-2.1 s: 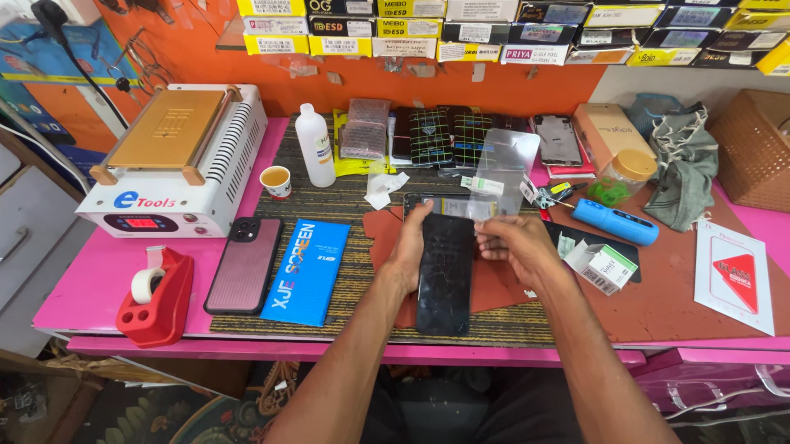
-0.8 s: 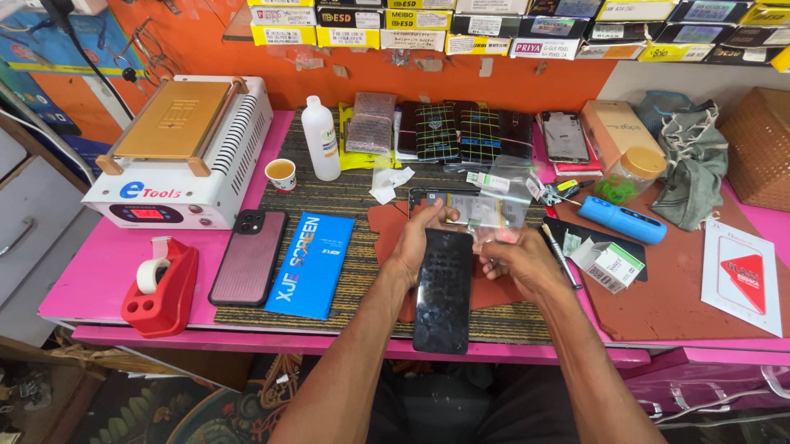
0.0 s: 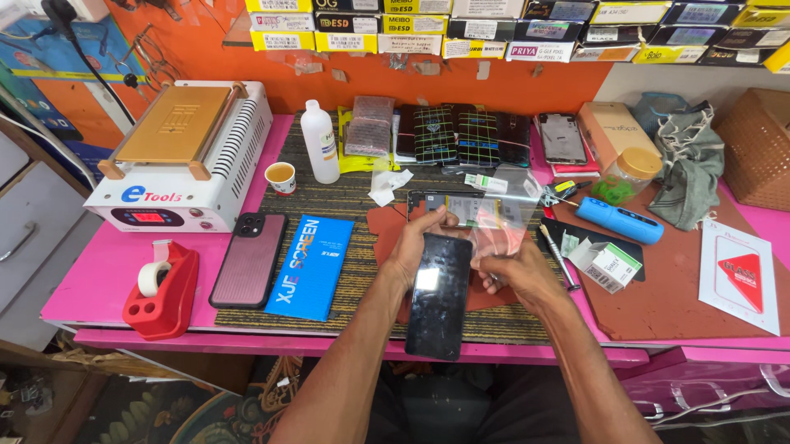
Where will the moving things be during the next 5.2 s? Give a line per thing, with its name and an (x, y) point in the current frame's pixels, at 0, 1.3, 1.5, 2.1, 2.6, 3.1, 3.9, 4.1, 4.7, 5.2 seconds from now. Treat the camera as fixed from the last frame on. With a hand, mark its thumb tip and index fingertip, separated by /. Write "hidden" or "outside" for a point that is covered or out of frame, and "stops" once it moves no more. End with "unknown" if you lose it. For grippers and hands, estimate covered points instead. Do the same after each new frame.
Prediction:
black smartphone with loose screen: (439, 296) (447, 275) (446, 275) (446, 278) (445, 282) (446, 282) (445, 271) (437, 265) (474, 224) (480, 234)
clear plastic film: (505, 215) (501, 191) (503, 204) (507, 229) (506, 249) (510, 260) (513, 276) (522, 286) (589, 264) (604, 273)
left hand: (440, 204)/(448, 225) (424, 203)/(456, 223) (423, 203)/(457, 222) (426, 204)/(467, 227) (430, 207)/(469, 230) (431, 208)/(469, 230) (417, 202)/(460, 217) (400, 199)/(443, 208) (484, 219)/(500, 215) (485, 242)/(503, 226)
right hand: (476, 263)/(478, 260) (475, 247)/(472, 251) (475, 257)/(475, 261) (478, 279)/(476, 283) (479, 289)/(479, 293) (478, 295)/(476, 302) (492, 289)/(484, 289) (508, 299)/(501, 295) (575, 298)/(584, 297) (614, 313)/(611, 263)

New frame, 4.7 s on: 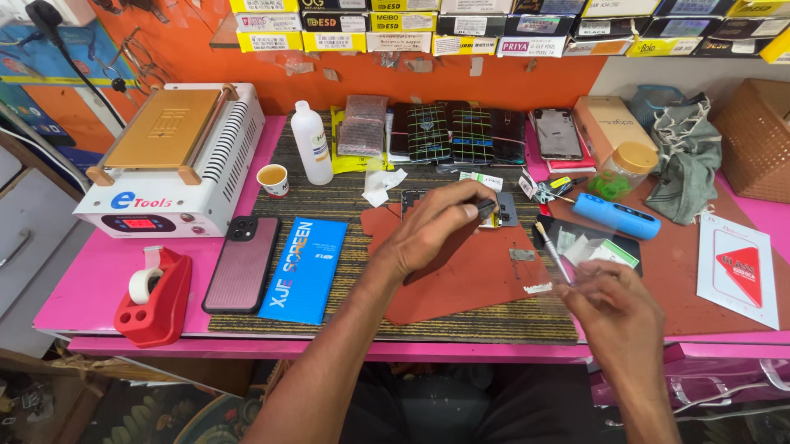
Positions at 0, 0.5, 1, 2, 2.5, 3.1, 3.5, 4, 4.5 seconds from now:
black smartphone with loose screen: (463, 220) (468, 229) (458, 239) (464, 225) (464, 222) (443, 241) (444, 227) stops
clear plastic film: (580, 257) (596, 265) (631, 248) (585, 270) (525, 265) (488, 220) (514, 181) (508, 199) (508, 208)
left hand: (472, 214)/(489, 209) (473, 237)/(492, 221) (467, 225)/(503, 220) (454, 212)/(455, 193) (447, 221)/(454, 186) (437, 198)/(448, 178) (430, 173)/(483, 181) (433, 166)/(483, 180) (436, 164)/(485, 184)
right hand: (567, 291)/(577, 290) (606, 305)/(602, 255) (637, 252)/(627, 247) (541, 219)/(548, 212) (503, 208)/(506, 193) (491, 225)/(487, 205) (480, 234)/(476, 232) (477, 241)/(474, 242) (478, 245)/(474, 242)

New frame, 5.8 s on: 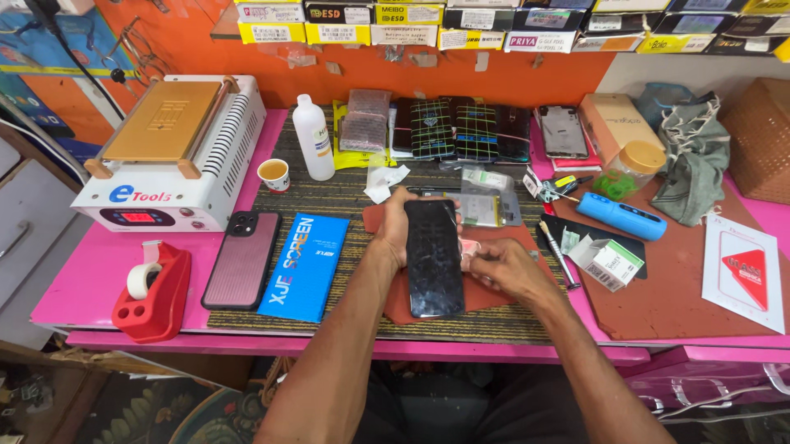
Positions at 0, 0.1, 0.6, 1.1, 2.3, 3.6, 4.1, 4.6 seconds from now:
black smartphone with loose screen: (434, 258) (434, 259) (432, 261) (432, 260) (433, 257) (432, 259) (421, 220) (493, 253)
clear plastic film: (485, 210) (481, 211) (475, 221) (459, 235) (449, 239) (449, 256) (580, 252) (565, 258)
left hand: (413, 190)/(457, 205) (415, 193)/(459, 205) (415, 193)/(458, 207) (413, 194)/(451, 204) (412, 190)/(455, 202) (412, 194)/(453, 204) (371, 165)/(412, 153) (492, 275)/(520, 218)
right hand: (467, 265)/(472, 274) (466, 268)/(469, 275) (463, 276)/(469, 285) (470, 284)/(470, 293) (466, 282)/(468, 289) (474, 302)/(470, 309) (524, 242)/(511, 241) (504, 244)/(467, 248)

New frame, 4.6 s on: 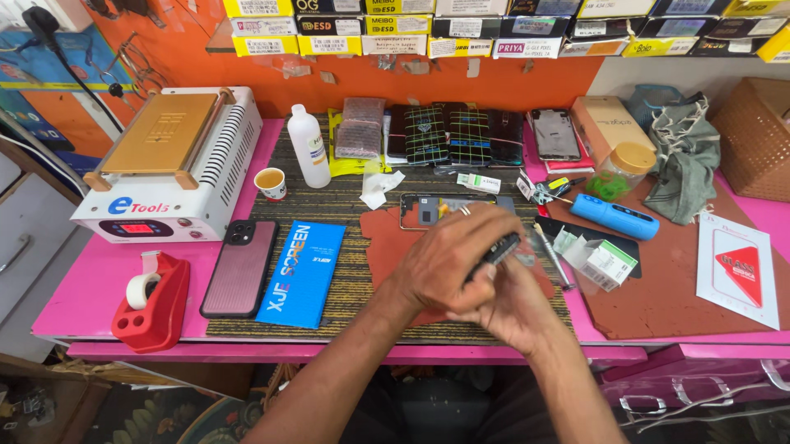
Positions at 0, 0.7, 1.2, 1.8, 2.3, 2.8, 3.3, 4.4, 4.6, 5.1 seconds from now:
black smartphone with loose screen: (488, 257) (483, 265) (488, 257) (478, 250) (481, 251) (485, 257) (473, 248) (458, 243) (484, 236) (492, 250)
left hand: (486, 279)/(513, 222) (487, 312)/(522, 260) (482, 282)/(494, 237) (490, 253)/(471, 208) (493, 256)/(468, 209) (502, 263)/(463, 209) (488, 244)/(461, 205) (456, 240)/(450, 207) (459, 227)/(468, 210) (453, 244)/(474, 239)
right hand: (499, 248)/(463, 252) (522, 255)/(484, 253) (509, 261)/(483, 249) (488, 275)/(490, 226) (497, 276)/(486, 231) (503, 279)/(486, 235) (490, 273)/(488, 236) (458, 285)/(489, 229) (509, 268)/(492, 229) (542, 266)/(481, 244)

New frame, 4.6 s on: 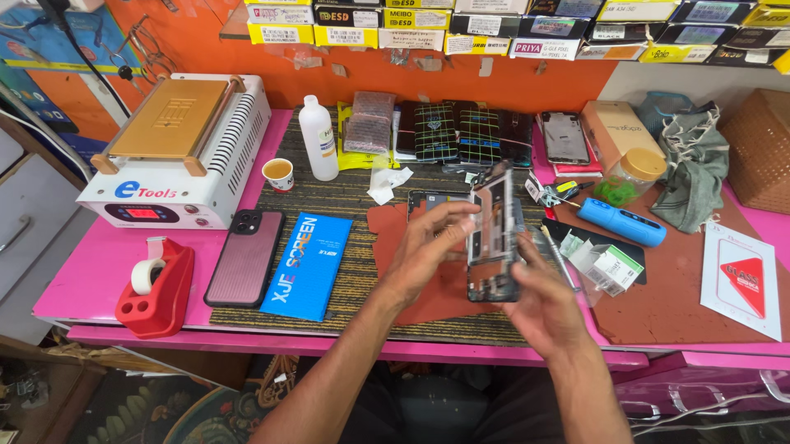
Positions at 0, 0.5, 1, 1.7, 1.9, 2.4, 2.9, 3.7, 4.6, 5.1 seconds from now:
black smartphone with loose screen: (494, 234) (501, 248) (482, 255) (485, 271) (483, 266) (482, 275) (484, 272) (481, 270) stops
left hand: (470, 224)/(478, 208) (462, 242)/(482, 237) (465, 243)/(488, 233) (477, 263)/(484, 261) (474, 255)/(479, 257) (479, 272)/(478, 262) (478, 269)/(474, 261) (477, 262)/(481, 261) (464, 248)/(476, 259) (478, 254)/(478, 258)
right hand: (519, 267)/(501, 227) (551, 267)/(491, 242) (511, 275)/(510, 256) (502, 247)/(501, 236) (501, 247)/(499, 237) (504, 246)/(501, 238) (499, 254)/(497, 245) (497, 259)/(495, 249) (495, 250)/(493, 235) (498, 249)/(487, 239)

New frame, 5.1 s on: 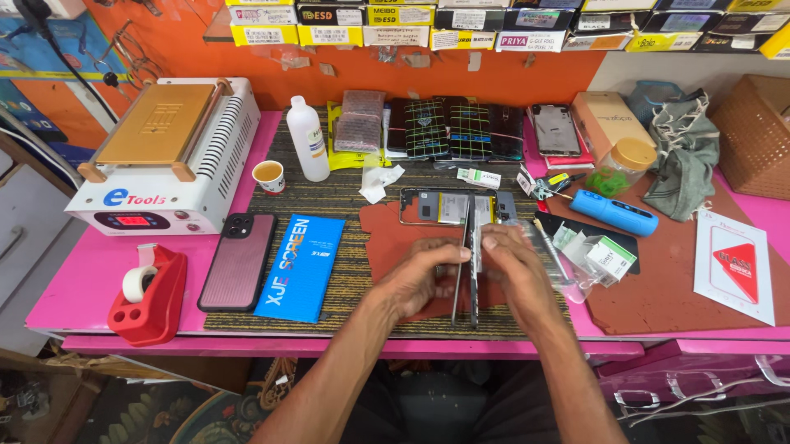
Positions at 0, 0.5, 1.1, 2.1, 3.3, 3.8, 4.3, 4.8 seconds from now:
black smartphone with loose screen: (469, 261) (485, 242) (475, 260) (457, 254) stops
left hand: (468, 250)/(470, 254) (472, 221)/(458, 223) (454, 250)/(474, 240) (447, 254)/(458, 238) (448, 256)/(458, 240) stops
right hand: (489, 244)/(477, 235) (517, 247)/(480, 227) (519, 251)/(470, 251) (459, 301)/(492, 235) (459, 301)/(494, 234) (459, 303)/(493, 236) (459, 303)/(494, 235) (462, 294)/(500, 229)

